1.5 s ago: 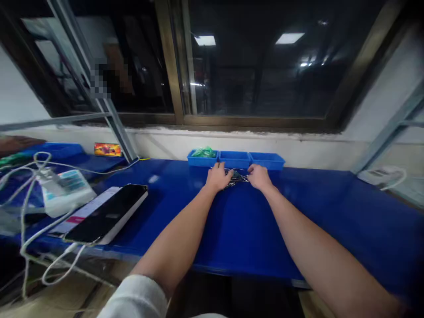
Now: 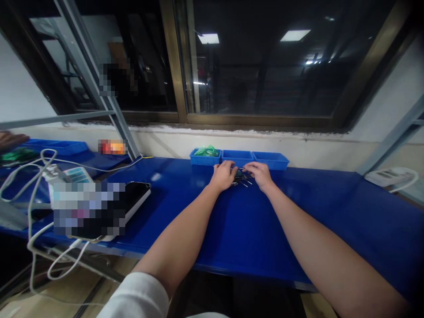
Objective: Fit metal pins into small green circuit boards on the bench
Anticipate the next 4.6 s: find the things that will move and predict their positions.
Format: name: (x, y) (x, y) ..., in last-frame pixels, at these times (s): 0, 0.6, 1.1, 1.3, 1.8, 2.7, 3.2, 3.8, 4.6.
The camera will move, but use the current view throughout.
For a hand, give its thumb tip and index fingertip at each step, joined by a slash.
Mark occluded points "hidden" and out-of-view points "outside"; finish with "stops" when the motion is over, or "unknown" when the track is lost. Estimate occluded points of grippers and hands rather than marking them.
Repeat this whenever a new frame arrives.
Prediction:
left hand: (236, 168)/(236, 166) (224, 167)/(226, 163) (226, 168)/(226, 165) (227, 169)/(226, 165) (242, 181)/(235, 169) (241, 182)/(235, 170) (243, 177)/(236, 170) (239, 171)/(238, 173) (236, 170)/(236, 173)
right hand: (246, 167)/(244, 167) (257, 166)/(253, 160) (249, 168)/(251, 156) (245, 173)/(248, 157) (242, 175)/(244, 174) (244, 174)/(244, 175) (242, 166)/(242, 168) (246, 161)/(246, 170) (244, 164)/(244, 168)

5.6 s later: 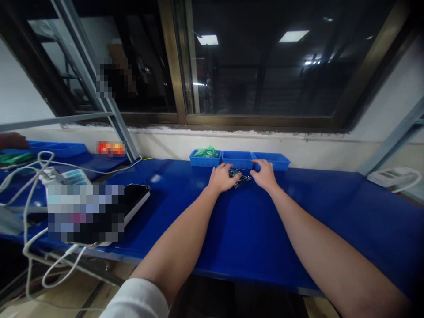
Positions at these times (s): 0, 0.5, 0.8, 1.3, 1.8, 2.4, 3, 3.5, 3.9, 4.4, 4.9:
left hand: (240, 174)/(234, 167) (244, 184)/(237, 173) (244, 181)/(237, 174) (244, 180)/(238, 170) (237, 173)/(238, 173) (236, 171)/(238, 172) (231, 169)/(230, 164) (238, 174)/(231, 168) (242, 184)/(234, 171) stops
right hand: (252, 171)/(251, 161) (241, 177)/(240, 176) (243, 177)/(242, 177) (244, 170)/(242, 171) (240, 172)/(241, 171) (242, 169)/(243, 170) (260, 161)/(256, 160) (258, 168)/(259, 157) (244, 180)/(242, 176) (243, 178)/(243, 179) (245, 169)/(245, 173)

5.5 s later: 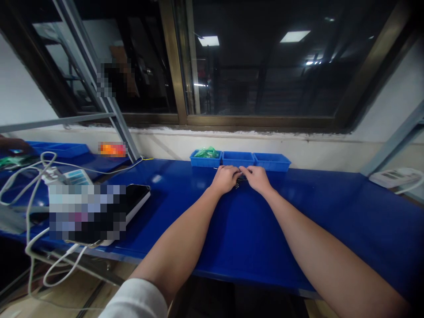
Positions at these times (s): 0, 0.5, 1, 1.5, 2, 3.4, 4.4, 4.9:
small green circuit board: (238, 176) (238, 176) (238, 176) (238, 176) (238, 176) (242, 164) (239, 172) (237, 165)
left hand: (241, 174)/(240, 175) (238, 169)/(236, 176) (238, 169)/(237, 171) (240, 174)/(233, 168) (242, 185)/(233, 171) (239, 170)/(238, 169) (237, 166)/(234, 161) (231, 165)/(233, 161)
right hand: (241, 167)/(245, 177) (243, 166)/(245, 176) (251, 164)/(250, 165) (256, 166)/(261, 154) (240, 179)/(239, 175) (246, 164)/(250, 164) (241, 168)/(244, 162) (244, 165)/(245, 164)

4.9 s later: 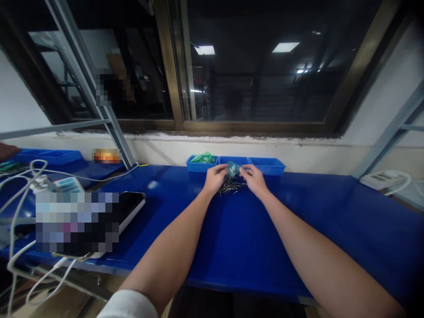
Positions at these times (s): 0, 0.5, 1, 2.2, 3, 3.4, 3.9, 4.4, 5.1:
bunch of metal pins: (231, 187) (231, 187) (227, 186) (235, 185) (239, 186) (240, 185) (240, 183) (239, 184) (237, 185)
right hand: (240, 170)/(241, 169) (235, 180)/(235, 175) (233, 185)/(234, 178) (239, 183)/(234, 183) (237, 174)/(239, 175) (239, 171)/(239, 173) (239, 169)/(238, 175) (260, 160)/(254, 164) (252, 184)/(261, 176)

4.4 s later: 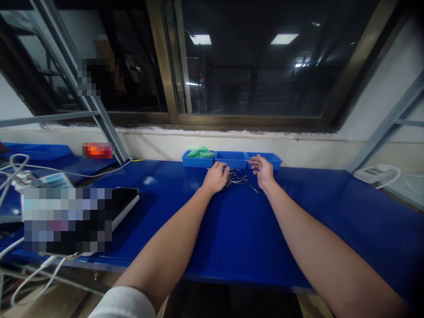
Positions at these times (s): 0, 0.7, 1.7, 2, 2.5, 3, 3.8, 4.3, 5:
left hand: (229, 168)/(229, 167) (229, 172)/(226, 168) (233, 176)/(233, 173) (231, 174)/(232, 174) (230, 170)/(231, 171) (231, 170)/(232, 168) (227, 172)/(226, 165) (233, 177)/(226, 171) (235, 175)/(234, 176)
right hand: (257, 155)/(251, 159) (248, 179)/(258, 171) (243, 177)/(237, 174) (236, 175)/(231, 171) (235, 170)/(234, 175) (243, 166)/(241, 167) (248, 168)/(252, 157) (238, 176)/(237, 176) (236, 169)/(235, 169)

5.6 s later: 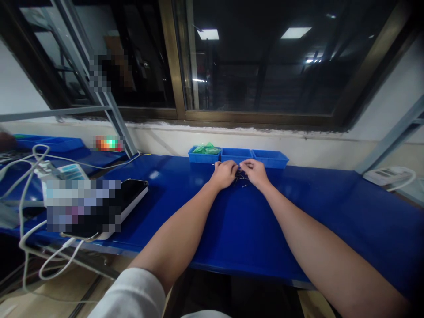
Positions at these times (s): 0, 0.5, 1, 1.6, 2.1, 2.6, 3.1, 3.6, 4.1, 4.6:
left hand: (237, 166)/(237, 170) (236, 165)/(234, 172) (226, 159)/(226, 162) (233, 166)/(227, 165) (233, 165)/(227, 166) (233, 167)/(227, 167) (237, 169)/(240, 165) (236, 167)/(236, 171) (238, 167)/(237, 173) (225, 161)/(227, 163)
right hand: (240, 164)/(241, 166) (240, 166)/(240, 165) (255, 154)/(247, 164) (249, 178)/(256, 172) (248, 180)/(250, 176) (245, 176)/(246, 175) (242, 168)/(240, 168) (240, 168)/(241, 168) (242, 170)/(241, 170) (249, 159)/(242, 154)

